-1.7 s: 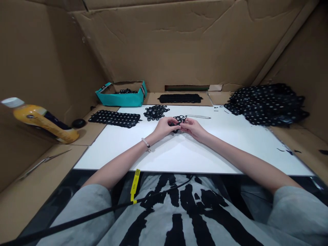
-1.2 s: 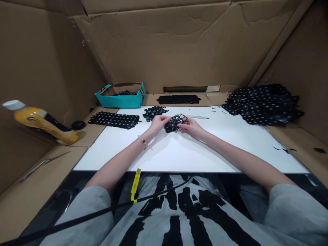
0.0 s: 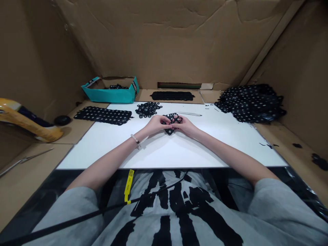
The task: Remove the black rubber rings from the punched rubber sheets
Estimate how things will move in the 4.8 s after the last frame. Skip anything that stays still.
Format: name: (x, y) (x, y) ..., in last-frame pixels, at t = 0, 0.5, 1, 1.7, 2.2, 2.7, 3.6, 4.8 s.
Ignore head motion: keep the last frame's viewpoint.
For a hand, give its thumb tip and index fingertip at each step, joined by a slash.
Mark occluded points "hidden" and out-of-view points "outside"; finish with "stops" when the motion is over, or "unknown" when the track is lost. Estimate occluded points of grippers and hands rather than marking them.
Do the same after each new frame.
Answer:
left hand: (172, 127)/(171, 125) (145, 106)/(145, 105) (170, 122)/(168, 119) (168, 122)/(168, 123) (142, 104)/(142, 102) (169, 123)/(167, 121) (170, 122)/(168, 123) (141, 103)/(141, 104)

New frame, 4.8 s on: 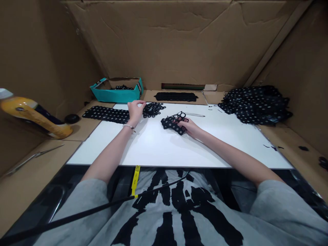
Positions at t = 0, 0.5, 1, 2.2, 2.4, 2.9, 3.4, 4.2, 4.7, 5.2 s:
left hand: (145, 103)/(146, 104) (172, 120)/(171, 117) (175, 123)/(173, 122) (173, 123)/(171, 121) (172, 122)/(171, 121) (145, 104)/(145, 104) (172, 121)/(171, 120) (175, 126)/(173, 123) (175, 126)/(173, 124) (174, 123)/(174, 123)

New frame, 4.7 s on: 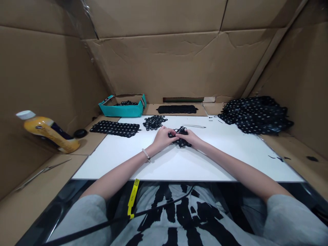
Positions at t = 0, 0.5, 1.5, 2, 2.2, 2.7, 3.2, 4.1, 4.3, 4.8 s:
left hand: (178, 137)/(177, 136) (177, 135)/(177, 135) (177, 132)/(175, 131) (163, 123)/(165, 123) (152, 118)/(153, 118) (175, 135)/(175, 133) (153, 116)/(155, 116) (176, 133)/(177, 132) (177, 132)/(177, 132) (174, 132)/(175, 129)
right hand: (175, 135)/(176, 135) (175, 134)/(176, 134) (179, 134)/(181, 131) (180, 136)/(179, 132) (180, 137)/(178, 132) (181, 136)/(178, 129) (181, 137)/(179, 129) (182, 134)/(181, 130) (182, 132)/(183, 130) (178, 133)/(178, 130)

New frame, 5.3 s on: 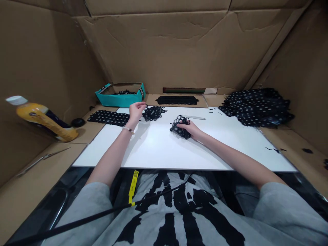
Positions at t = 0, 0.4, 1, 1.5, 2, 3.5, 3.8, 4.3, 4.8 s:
left hand: (148, 107)/(148, 105) (150, 109)/(151, 109) (152, 110)/(154, 105) (144, 107)/(148, 104) (150, 112)/(153, 108) (137, 111)/(139, 107) (140, 118)/(139, 116) (145, 111)/(145, 109) (147, 110)/(148, 107)

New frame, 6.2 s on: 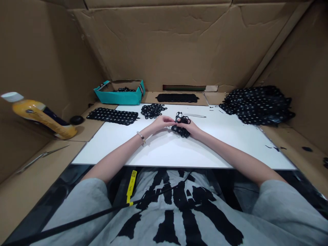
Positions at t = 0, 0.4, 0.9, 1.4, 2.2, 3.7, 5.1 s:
left hand: (177, 124)/(175, 124) (175, 123)/(174, 123) (147, 108)/(147, 106) (176, 123)/(173, 122) (150, 108)/(150, 108) (162, 112)/(161, 113) (149, 104)/(150, 105)

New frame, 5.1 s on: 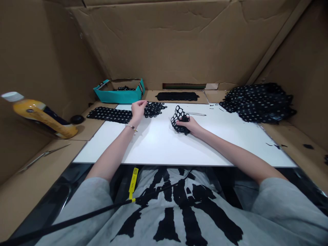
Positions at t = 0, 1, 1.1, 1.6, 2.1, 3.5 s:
left hand: (148, 103)/(149, 103) (175, 123)/(174, 122) (175, 123)/(173, 123) (150, 107)/(149, 104) (175, 123)/(174, 123) (177, 126)/(176, 122)

